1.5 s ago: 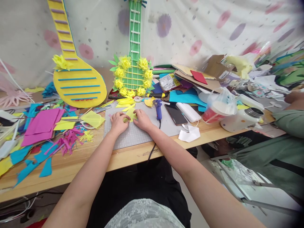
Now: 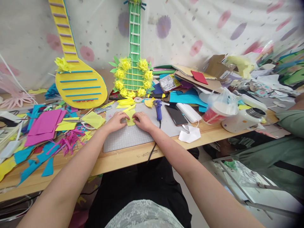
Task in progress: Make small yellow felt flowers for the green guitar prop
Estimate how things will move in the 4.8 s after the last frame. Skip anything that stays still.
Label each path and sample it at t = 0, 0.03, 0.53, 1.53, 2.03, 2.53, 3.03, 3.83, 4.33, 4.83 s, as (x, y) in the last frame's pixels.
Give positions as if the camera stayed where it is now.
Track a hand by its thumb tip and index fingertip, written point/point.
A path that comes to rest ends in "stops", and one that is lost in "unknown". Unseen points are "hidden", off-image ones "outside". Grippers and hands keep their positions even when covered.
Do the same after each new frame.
left hand: (125, 123)/(130, 121) (126, 123)/(130, 121) (130, 121)/(130, 121) (129, 121)/(129, 121) (130, 121)/(129, 121) (129, 120)/(128, 120) (130, 121)/(129, 121) (127, 121)/(129, 121) (132, 124)/(129, 121) (135, 124)/(129, 121)

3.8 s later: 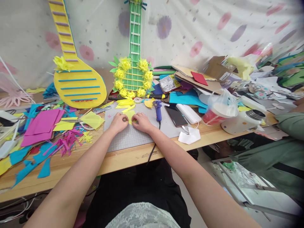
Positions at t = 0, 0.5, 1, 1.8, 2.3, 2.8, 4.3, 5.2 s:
yellow felt petal piece: (130, 117) (130, 117) (131, 117) (133, 119) (135, 119) (136, 118) (131, 116) (132, 116)
left hand: (127, 122)/(128, 122) (132, 125)/(128, 122) (134, 125)/(128, 122) (128, 119)/(129, 113) (128, 120)/(132, 115) (130, 117)/(136, 109) (128, 121)/(129, 121) (129, 120)/(129, 121)
right hand: (133, 122)/(132, 121) (135, 121)/(132, 122) (134, 120)/(132, 120) (146, 115)/(141, 110) (146, 114)/(141, 110) (146, 114)/(141, 109) (135, 118)/(134, 119) (135, 118)/(136, 120)

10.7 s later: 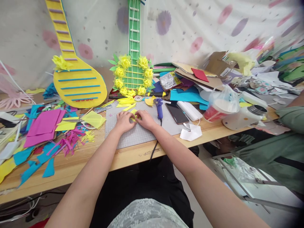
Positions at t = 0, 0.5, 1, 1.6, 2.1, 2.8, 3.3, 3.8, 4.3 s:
left hand: (135, 121)/(134, 119) (128, 119)/(134, 118) (128, 119)/(134, 117) (127, 119)/(131, 111) (126, 122)/(132, 112) (126, 121)/(130, 112) (135, 123)/(138, 120) stops
right hand: (137, 119)/(135, 116) (136, 119)/(135, 116) (135, 119)/(134, 116) (140, 118)/(136, 118) (143, 117)/(139, 118) (139, 118)/(139, 118) (141, 118)/(139, 118) (139, 119)/(138, 117) (142, 117)/(139, 117)

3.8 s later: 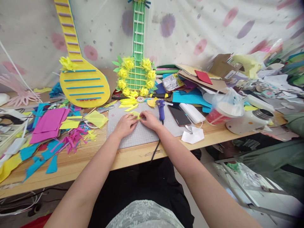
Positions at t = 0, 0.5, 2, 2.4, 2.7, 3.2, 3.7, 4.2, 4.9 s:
yellow felt petal piece: (136, 115) (136, 116) (136, 116) (136, 116) (136, 116) (129, 116) (126, 115) (128, 114) (131, 115)
left hand: (136, 123)/(140, 121) (137, 123)/(139, 122) (137, 123)/(141, 122) (137, 123)/(141, 123) (137, 123)/(140, 123) (125, 121)/(131, 111) (117, 119)/(119, 103) (123, 117)/(125, 109) (126, 118)/(127, 111)
right hand: (141, 119)/(140, 118) (144, 118)/(140, 117) (144, 120)/(141, 112) (142, 118)/(140, 111) (142, 118)/(140, 110) (145, 119)/(140, 116) (134, 121)/(133, 119) (136, 119)/(132, 116) (136, 117)/(135, 113)

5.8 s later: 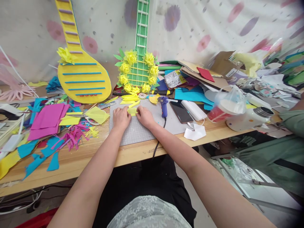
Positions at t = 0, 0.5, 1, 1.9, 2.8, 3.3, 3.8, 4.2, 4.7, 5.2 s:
left hand: (129, 114)/(129, 107) (129, 114)/(130, 113) (129, 114)/(130, 113) (129, 114)/(124, 113) (129, 114)/(122, 113) (129, 114)/(122, 113) (128, 111)/(122, 113) (127, 116)/(127, 112) (130, 116)/(133, 110) (130, 111)/(132, 104)
right hand: (138, 113)/(137, 112) (137, 113)/(136, 113) (134, 114)/(135, 109) (139, 114)/(136, 109) (137, 113)/(135, 108) (137, 113)/(134, 107) (143, 111)/(140, 106) (142, 110)/(140, 108) (143, 111)/(139, 108) (144, 108)/(143, 105)

